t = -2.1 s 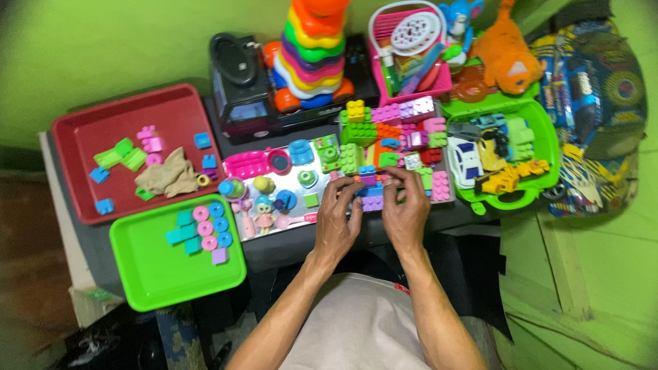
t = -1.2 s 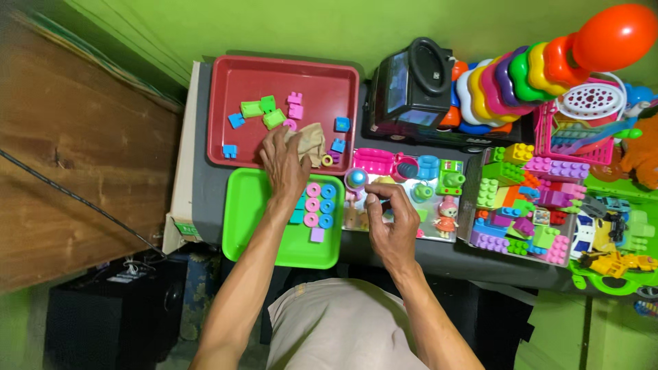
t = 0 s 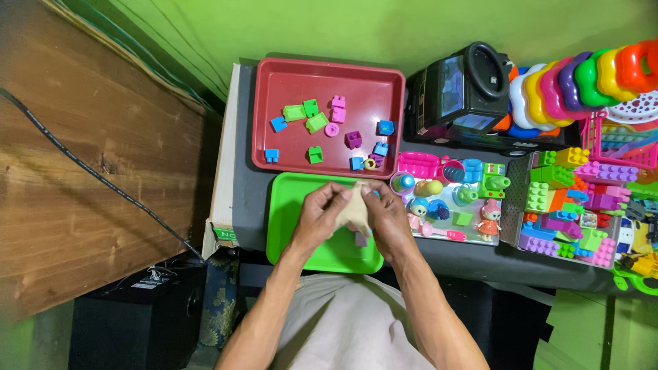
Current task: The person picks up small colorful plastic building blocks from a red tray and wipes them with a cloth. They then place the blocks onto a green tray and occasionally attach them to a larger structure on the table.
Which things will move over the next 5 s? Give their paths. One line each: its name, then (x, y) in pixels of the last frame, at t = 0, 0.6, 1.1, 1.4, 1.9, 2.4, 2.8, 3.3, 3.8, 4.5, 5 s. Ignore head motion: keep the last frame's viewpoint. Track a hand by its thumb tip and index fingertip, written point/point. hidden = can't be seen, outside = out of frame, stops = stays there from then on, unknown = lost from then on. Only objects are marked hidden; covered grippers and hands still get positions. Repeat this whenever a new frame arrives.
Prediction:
beige cloth: (355, 209) (346, 196) (346, 165) (376, 183) (431, 193) (400, 173) (404, 186) (419, 220) (444, 257) (420, 268) (418, 260)
pink ring block: (331, 129) (331, 129) (331, 129) (331, 129) (331, 129) (357, 150) (402, 208) (396, 213) (429, 275) (362, 221) (365, 214)
left hand: (347, 192)/(350, 193) (330, 164)/(323, 165) (342, 164)/(347, 160) (373, 173)/(380, 183) (336, 144)/(332, 123) (362, 160)/(359, 150) (397, 221)/(399, 201) (402, 219)/(392, 205) (433, 286)/(435, 266) (361, 228)/(364, 213) (362, 222)/(368, 200)
right hand: (362, 192)/(360, 183) (350, 209)/(346, 194) (349, 179)/(351, 168) (366, 183)/(371, 160) (454, 180)/(447, 168) (412, 179)/(415, 162) (417, 173)/(408, 180) (414, 214)/(403, 213) (436, 243)/(427, 250) (428, 240)/(420, 241) (422, 237)/(414, 235)

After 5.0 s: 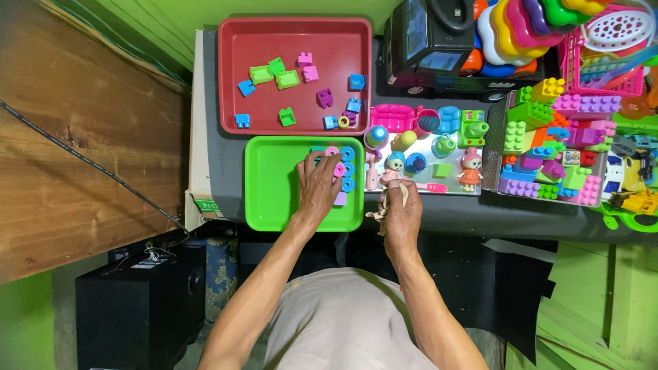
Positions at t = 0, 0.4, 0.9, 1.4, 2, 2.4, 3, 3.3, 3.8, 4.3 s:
beige cloth: (389, 203) (393, 200) (378, 198) (385, 202) (384, 199) (353, 182) (333, 157) (361, 121) (359, 78) (355, 87)
blue square block with sticker: (356, 82) (356, 82) (356, 82) (356, 82) (356, 82) (356, 82) (356, 82) (356, 82) (350, 78) (340, 86)
left hand: (338, 179)/(340, 155) (328, 182)/(318, 162) (337, 183)/(333, 159) (338, 176)/(335, 160) (333, 167)/(324, 144) (355, 191)/(348, 174) (317, 153)/(319, 145) (296, 112)/(288, 93) (342, 93)/(350, 73) (351, 106)/(355, 101)
right hand: (393, 181)/(385, 182) (416, 181)/(402, 179) (398, 182)/(389, 175) (407, 186)/(397, 179) (406, 183)/(397, 176) (371, 173)/(355, 166) (329, 160)/(330, 146) (359, 119)/(360, 111) (357, 82)/(359, 69) (348, 84)/(354, 75)

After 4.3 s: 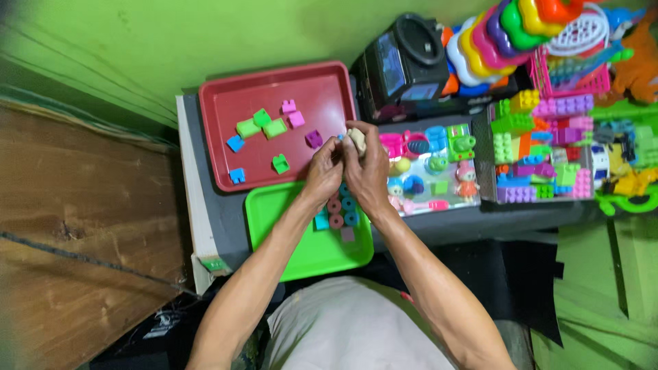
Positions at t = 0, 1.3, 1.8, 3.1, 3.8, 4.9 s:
beige cloth: (356, 139) (440, 252) (467, 255) hidden hidden hidden
blue square block with sticker: (340, 139) (413, 240) (445, 237) (340, 232) (343, 228) (346, 234)
left hand: (352, 151)/(355, 145) (399, 234)/(406, 235) (437, 239)/(431, 222) (337, 237)/(329, 229) (341, 230)/(333, 224) (342, 242)/(337, 234)
right hand: (349, 138)/(353, 128) (427, 237)/(422, 233) (450, 248)/(458, 232) (360, 242)/(360, 230) stops

